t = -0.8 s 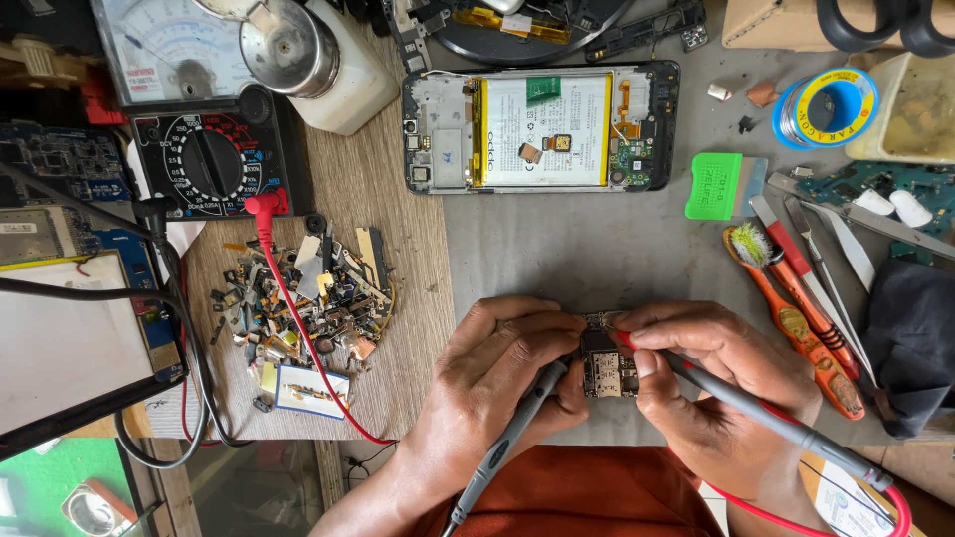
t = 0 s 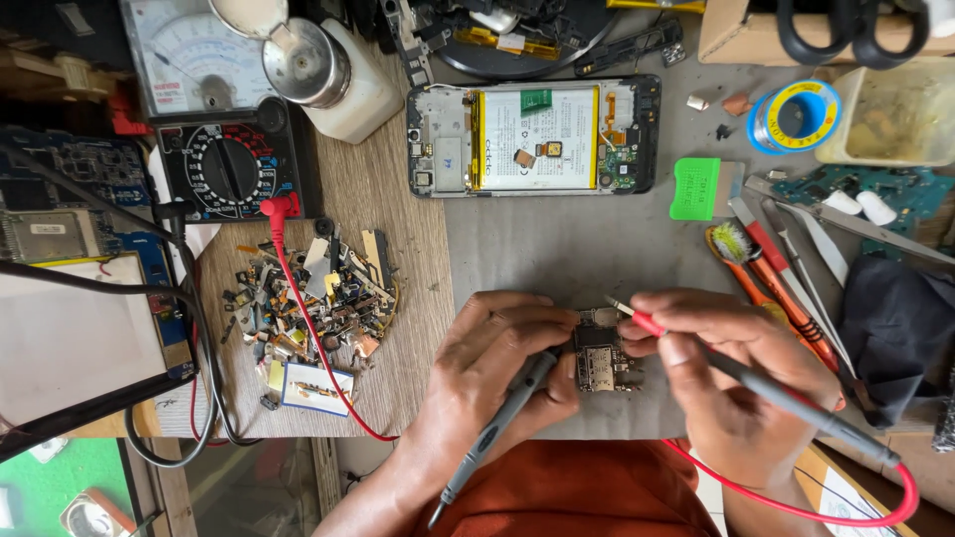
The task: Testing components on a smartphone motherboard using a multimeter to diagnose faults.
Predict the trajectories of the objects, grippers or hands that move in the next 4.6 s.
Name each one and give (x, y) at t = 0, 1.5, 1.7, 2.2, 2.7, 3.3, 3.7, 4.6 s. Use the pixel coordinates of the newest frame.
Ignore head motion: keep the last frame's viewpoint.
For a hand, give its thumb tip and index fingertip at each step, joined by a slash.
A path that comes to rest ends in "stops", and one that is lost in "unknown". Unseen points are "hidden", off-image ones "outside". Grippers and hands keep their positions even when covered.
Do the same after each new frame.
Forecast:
grey multimeter probe: (497, 425) (491, 452) (474, 464) (180, 305) (218, 266) (195, 259) (202, 247) (421, 435)
red and grey multimeter probe: (761, 386) (672, 397) (669, 393) (697, 418) (687, 410) (679, 404) (680, 393) (770, 387)
small smartphone motherboard: (603, 352) (599, 391) (589, 393) (586, 422) (593, 418) (595, 413) (597, 391) (606, 379)
black multimeter selector dial: (227, 167) (227, 167) (227, 167) (249, 186) (252, 170) (222, 176) (226, 179) (143, 196)
left hand: (559, 346)/(566, 337) (574, 390)/(581, 359) (564, 403)/(584, 359) (109, 299)/(147, 194) (183, 252)/(196, 201) (198, 230)/(168, 184) (219, 204)/(171, 179) (504, 381)/(485, 317)
right hand: (671, 337)/(665, 321) (594, 381)/(611, 318) (584, 384)/(610, 319) (603, 407)/(625, 354) (599, 409)/(620, 347) (592, 405)/(612, 349) (591, 392)/(615, 332) (724, 352)/(719, 265)

